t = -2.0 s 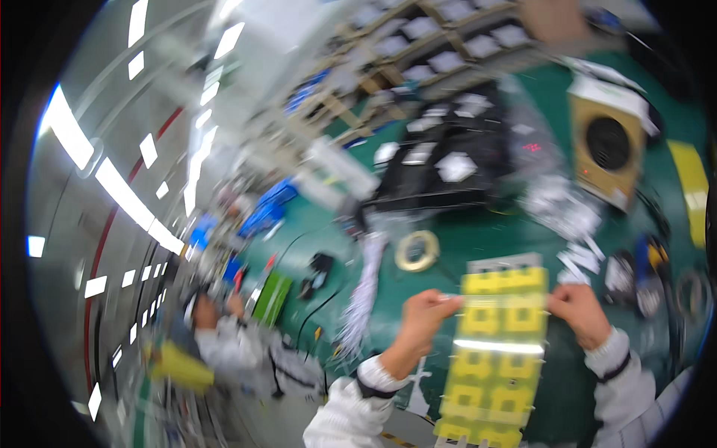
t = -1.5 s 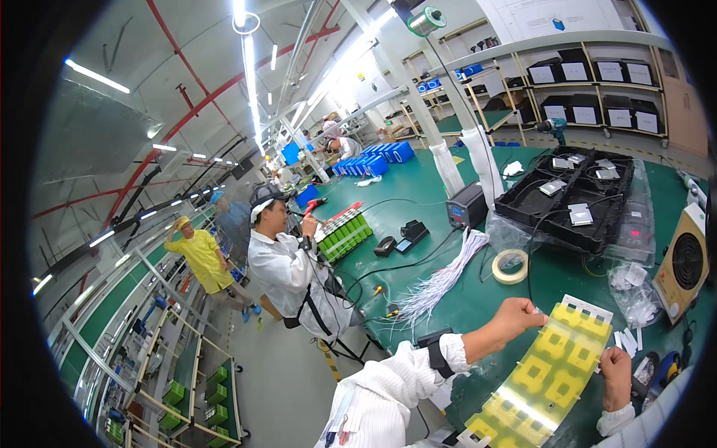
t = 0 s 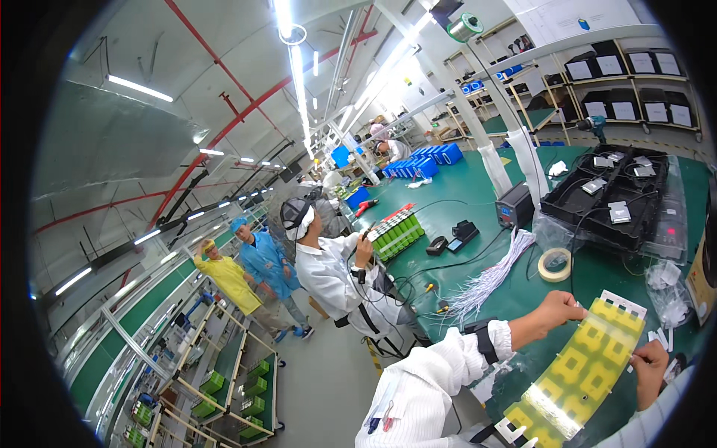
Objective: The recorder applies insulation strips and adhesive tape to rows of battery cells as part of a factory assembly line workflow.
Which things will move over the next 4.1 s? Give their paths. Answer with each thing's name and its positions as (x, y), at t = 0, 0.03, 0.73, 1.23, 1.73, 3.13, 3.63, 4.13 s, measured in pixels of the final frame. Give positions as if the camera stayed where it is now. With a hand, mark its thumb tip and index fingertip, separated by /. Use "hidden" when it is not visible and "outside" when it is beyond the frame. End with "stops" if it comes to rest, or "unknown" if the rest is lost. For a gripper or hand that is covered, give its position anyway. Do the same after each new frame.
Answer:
left hand: (584, 312)/(571, 312) (585, 313)/(571, 312) (585, 311)/(573, 312) (589, 308)/(579, 316) (591, 306)/(584, 317) (601, 322)/(601, 339) stops
right hand: (636, 360)/(640, 356) (634, 361)/(638, 357) (633, 357)/(635, 353) (673, 348)/(676, 342) (465, 441)/(462, 437) (625, 446)/(628, 443) stops

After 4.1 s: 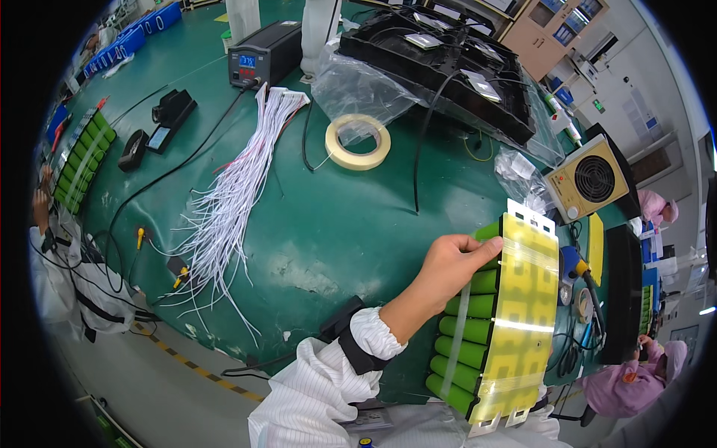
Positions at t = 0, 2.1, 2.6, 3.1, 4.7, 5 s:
left hand: (497, 238)/(490, 258) (449, 246)/(457, 221) (440, 245)/(442, 221) (442, 226)/(440, 216) (449, 233)/(450, 232) (448, 233)/(450, 231)
right hand: (527, 329)/(529, 325) (515, 330)/(517, 326) (514, 329)/(517, 325) stops

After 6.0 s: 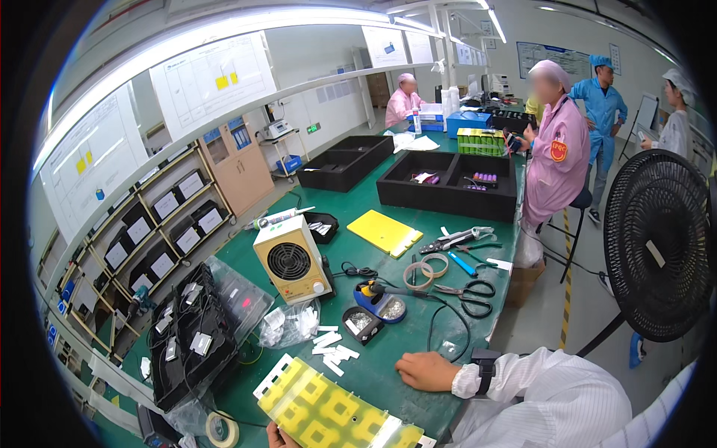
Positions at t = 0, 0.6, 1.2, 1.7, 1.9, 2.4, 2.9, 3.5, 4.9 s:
small white insulation strip: hidden hidden hidden hidden hidden hidden hidden (392, 327) (476, 435)
right hand: (403, 375)/(403, 369) (405, 379)/(403, 373) (408, 380)/(405, 377) (414, 379)/(411, 374) (378, 360)/(373, 353) (354, 352)/(344, 340) (352, 331)/(349, 329) (399, 338)/(399, 334) (484, 434)/(480, 434)

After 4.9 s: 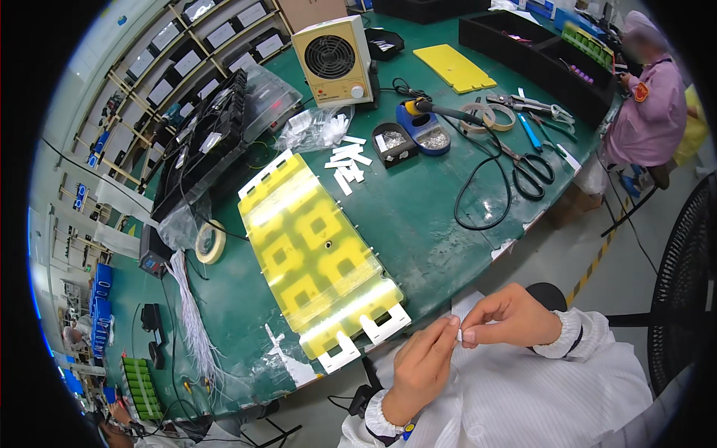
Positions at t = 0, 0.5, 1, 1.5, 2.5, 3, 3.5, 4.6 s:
small white insulation strip: (459, 335) (443, 326) hidden hidden (451, 330) (398, 209) (355, 123) (351, 364)
left hand: (450, 337)/(455, 317) (444, 328)/(439, 310) (467, 329)/(475, 313) (451, 351)/(446, 333) (440, 345)/(435, 329) (460, 361)/(453, 346) (312, 417)/(291, 398) (382, 392)/(359, 366)
right hand: (468, 339)/(463, 337) (455, 330)/(445, 330) (474, 299)/(474, 298) (446, 316)/(443, 313) (465, 329)/(460, 324) (479, 310)/(473, 304) (367, 114)/(362, 111) (363, 379)/(338, 372)

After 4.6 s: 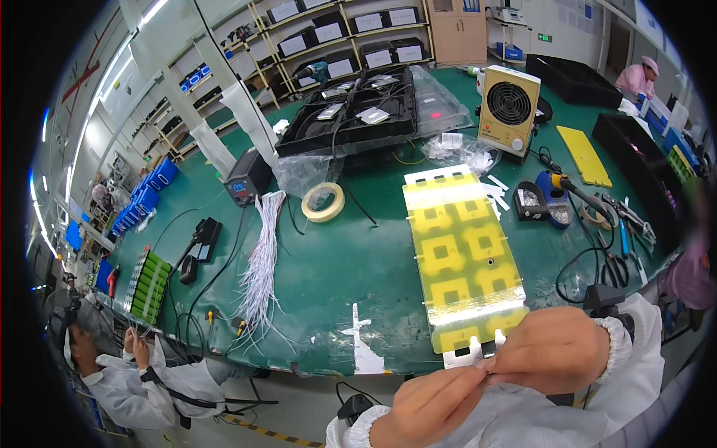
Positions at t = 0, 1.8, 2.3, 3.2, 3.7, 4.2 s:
small white insulation strip: (485, 365) (466, 285) (466, 285) (462, 284) stops
left hand: (481, 400)/(479, 371) (489, 371)/(451, 327) (490, 373)/(451, 326) (498, 363)/(457, 315) stops
right hand: (501, 377)/(497, 364) (465, 266)/(464, 269) (464, 266)/(464, 269) (461, 268)/(461, 270) (463, 284)/(464, 268) (461, 291)/(461, 266)

